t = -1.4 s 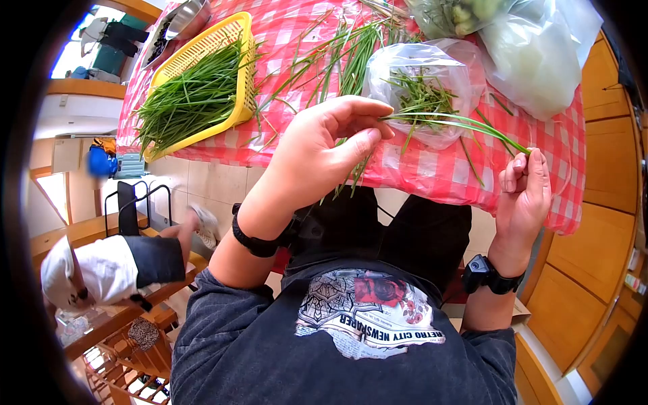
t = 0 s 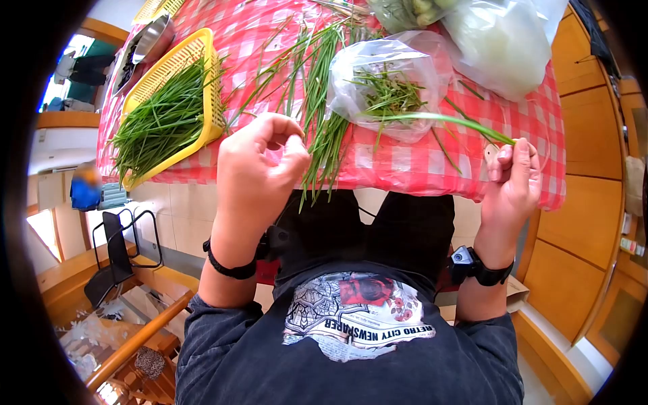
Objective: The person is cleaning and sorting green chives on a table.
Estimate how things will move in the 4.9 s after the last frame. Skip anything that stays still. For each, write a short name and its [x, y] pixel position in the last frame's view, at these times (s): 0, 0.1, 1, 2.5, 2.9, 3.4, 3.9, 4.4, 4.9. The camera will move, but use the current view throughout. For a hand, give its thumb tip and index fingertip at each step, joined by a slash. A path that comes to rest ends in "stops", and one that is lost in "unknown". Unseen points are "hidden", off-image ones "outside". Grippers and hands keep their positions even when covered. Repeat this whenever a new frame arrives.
green chive stalk: [446, 118] [462, 117] [403, 157] [328, 182] [335, 182] stops
left hand: [296, 138]/[297, 133] [300, 124]/[301, 118] [382, 194]/[394, 135] [323, 195]/[331, 203] [327, 195]/[335, 204] [328, 195]/[335, 202] [329, 198]/[335, 205] [325, 195]/[333, 202] [329, 198]/[333, 194]
right hand: [526, 142]/[515, 142] [536, 147]/[523, 146] [457, 148]/[447, 143] [352, 149]/[341, 140] [368, 140]/[346, 139] [359, 152]/[351, 141] [362, 148]/[350, 143] [413, 119]/[402, 138] [355, 162]/[353, 147]

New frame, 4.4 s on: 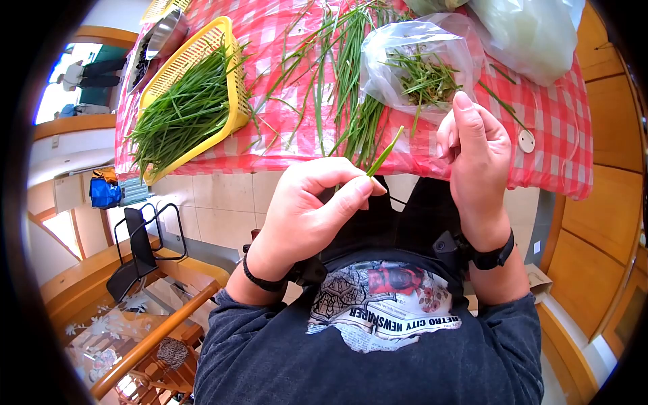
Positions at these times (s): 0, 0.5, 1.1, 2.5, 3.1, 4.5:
left hand: [369, 181]/[376, 188] [372, 185]/[376, 180] [366, 181]/[372, 178] [349, 17]/[347, 5] [364, 7]/[348, 5] unknown
right hand: [459, 102]/[447, 122] [401, 146]/[398, 131] [434, 121]/[417, 115] [511, 118]/[510, 114] [514, 121]/[513, 119] [510, 117]/[507, 115]

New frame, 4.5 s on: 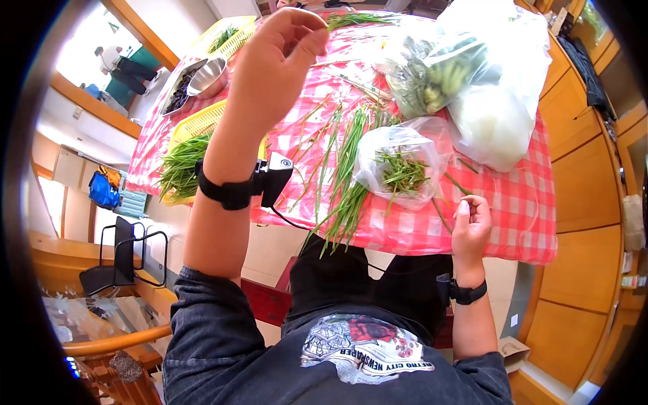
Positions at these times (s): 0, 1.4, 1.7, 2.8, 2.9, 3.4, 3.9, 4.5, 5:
green chive stalk with several long leaves: [322, 28] [420, 123] [418, 147] [413, 152] [413, 150] [413, 153] [413, 153] [410, 162] [397, 139]
left hand: [322, 32]/[319, 29] [411, 124]/[415, 120] [408, 145]/[410, 142] [402, 152]/[405, 149] [403, 151]/[406, 148] [405, 154]/[406, 152] [406, 154]/[408, 149] [399, 160]/[403, 154] [385, 139]/[386, 136]
right hand: [464, 200]/[462, 199] [477, 199]/[466, 203] [471, 203]/[467, 204] [544, 145]/[538, 147] [543, 136]/[537, 139] [482, 129]/[480, 125] [421, 159]/[419, 147] [421, 167]/[421, 158] [435, 152]/[435, 157]

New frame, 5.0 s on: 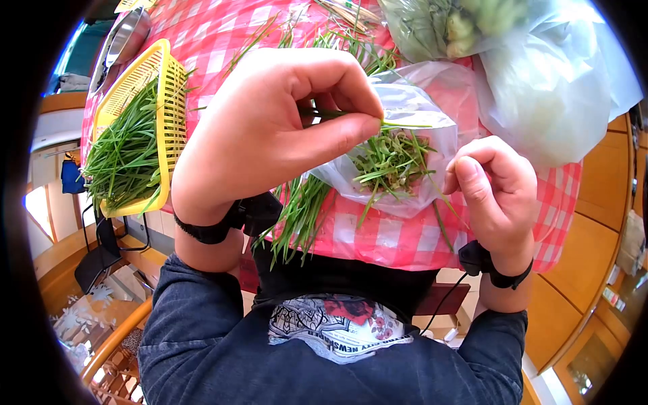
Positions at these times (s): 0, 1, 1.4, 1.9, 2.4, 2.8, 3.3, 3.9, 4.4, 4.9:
green chive stalk with several long leaves: [385, 124] [409, 147] [410, 148] [419, 174] [422, 177] [421, 168] [416, 133] [419, 157] [425, 177] [418, 151]
left hand: [358, 122]/[359, 116] [403, 141]/[404, 134] [404, 143]/[405, 137] [410, 172]/[406, 162] [412, 179]/[399, 179] [409, 169]/[395, 172] [406, 129]/[396, 144] [409, 146]/[398, 166] [414, 172]/[402, 179] [404, 140]/[391, 162]
right hand: [462, 158]/[458, 165] [429, 185]/[424, 162] [436, 191]/[445, 184] [433, 182]/[434, 160] [432, 181]/[432, 173] [437, 169]/[430, 161] [457, 166]/[461, 188] [430, 194]/[435, 151] [429, 179]/[435, 172] [466, 149]/[450, 151]

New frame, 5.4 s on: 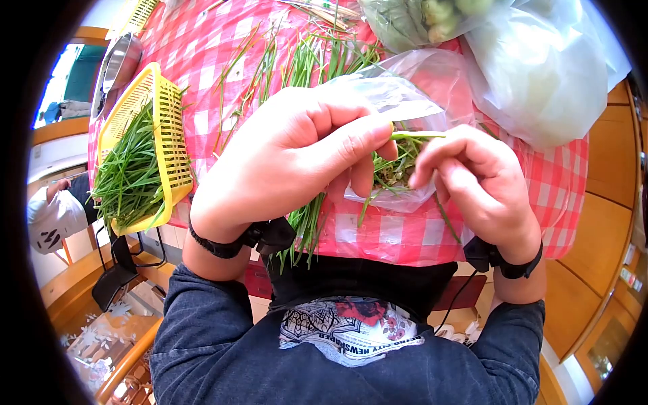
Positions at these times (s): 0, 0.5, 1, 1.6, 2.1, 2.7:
green chive stalk with several long leaves: [399, 135] [407, 153] [412, 145] [445, 63] [434, 85] [438, 85]
left hand: [383, 121]/[377, 152] [393, 145]/[384, 166] [386, 154]/[396, 144] [316, 45]/[330, 34] [250, 10]/[346, 36] [250, 19]/[341, 41]
right hand: [445, 153]/[435, 153] [427, 157]/[422, 144] [485, 120]/[470, 115] [578, 115]/[557, 95] [581, 109]/[566, 92] [586, 110]/[571, 94]

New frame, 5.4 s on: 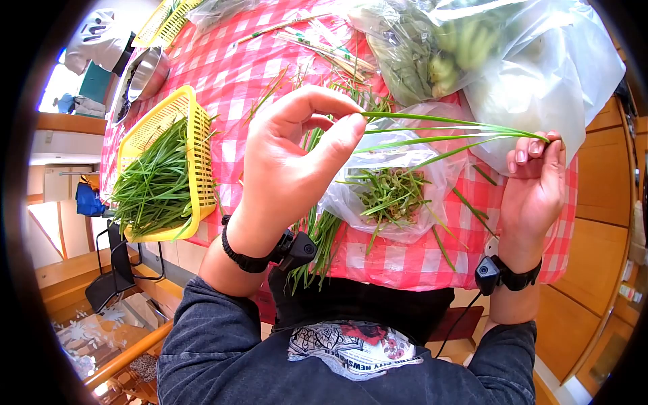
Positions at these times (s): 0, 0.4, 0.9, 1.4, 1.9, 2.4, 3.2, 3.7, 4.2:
green chive stalk with several long leaves: [446, 126] [445, 130] [446, 124] [444, 122] [443, 127] [447, 132] [455, 120] [460, 119] [461, 122]
left hand: [359, 119]/[357, 110] [349, 128]/[353, 120] [342, 117]/[346, 111] [399, 204]/[392, 198] [304, 101]/[338, 100] [310, 75]/[356, 89] [331, 89]/[358, 92] [345, 105]/[348, 92] [348, 110]/[335, 110]
right hand: [561, 141]/[548, 134] [558, 141]/[546, 134] [560, 142]/[548, 133] [558, 141]/[546, 133] [559, 142]/[547, 131] [570, 146]/[559, 137] [585, 150]/[575, 141] stops

